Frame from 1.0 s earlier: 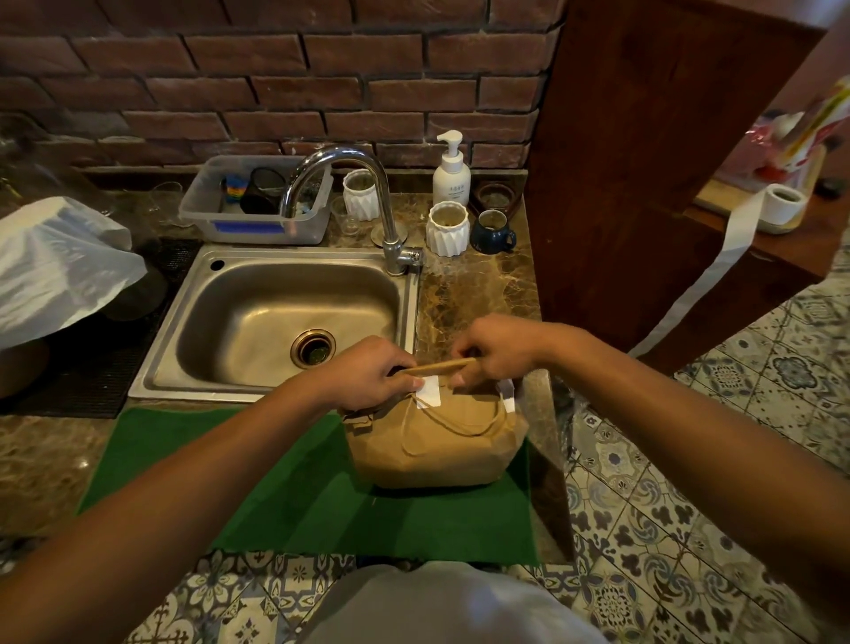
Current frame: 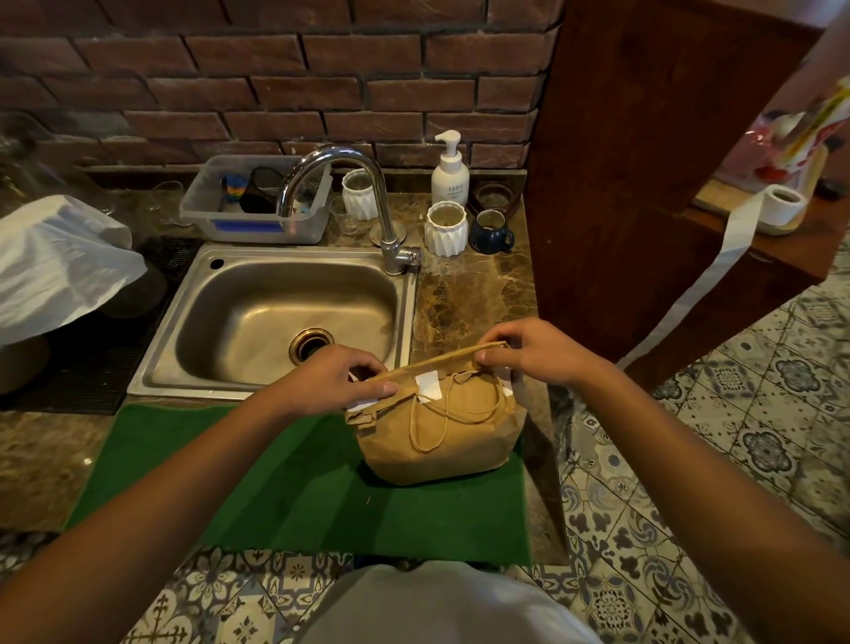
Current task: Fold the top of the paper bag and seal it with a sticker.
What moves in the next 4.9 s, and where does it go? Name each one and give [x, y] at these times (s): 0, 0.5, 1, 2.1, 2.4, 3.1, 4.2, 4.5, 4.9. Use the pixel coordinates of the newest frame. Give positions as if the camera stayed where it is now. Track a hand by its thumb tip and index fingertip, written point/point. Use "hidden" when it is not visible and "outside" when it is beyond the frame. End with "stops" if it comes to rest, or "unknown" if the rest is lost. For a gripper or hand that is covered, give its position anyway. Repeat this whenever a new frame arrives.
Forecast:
brown paper bag: [438, 420] [437, 422] [438, 419] [474, 368] [504, 373] [583, 412] hidden hidden hidden
left hand: [395, 385]/[394, 383] [396, 384]/[395, 388] [397, 379]/[396, 380] [389, 355]/[395, 342] [419, 330]/[428, 325] [524, 297]/[538, 293] unknown
right hand: [475, 358]/[473, 356] [467, 377]/[480, 369] [464, 379]/[467, 356] [505, 313]/[499, 315] [553, 304]/[545, 294] [694, 399]/[700, 397] unknown

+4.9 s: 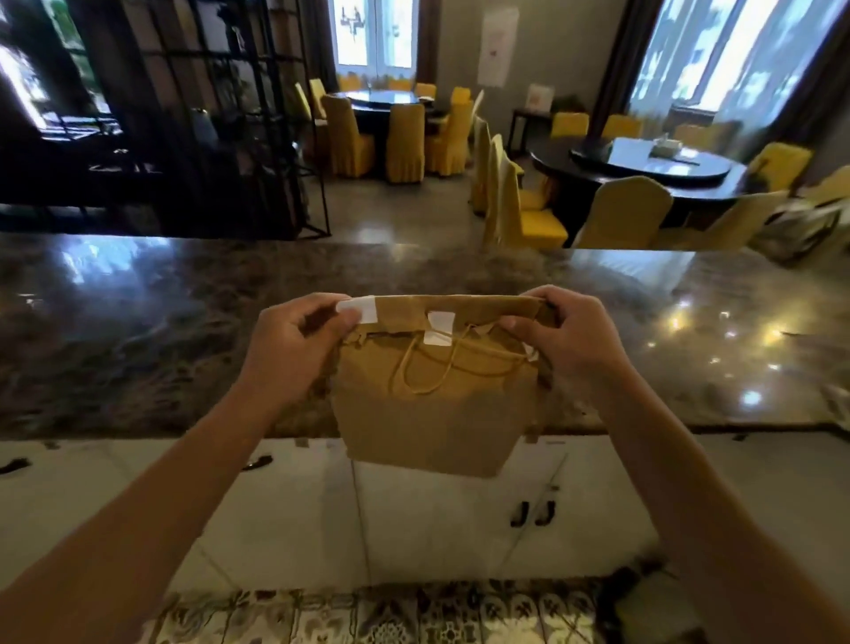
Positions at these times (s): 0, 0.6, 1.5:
brown paper bag: [438, 382] [505, 269] [501, 261]
left hand: [355, 312]/[358, 299] [450, 226]/[447, 225] [457, 223]/[457, 222]
right hand: [502, 320]/[508, 305] [546, 231]/[551, 220] [529, 222]/[532, 216]

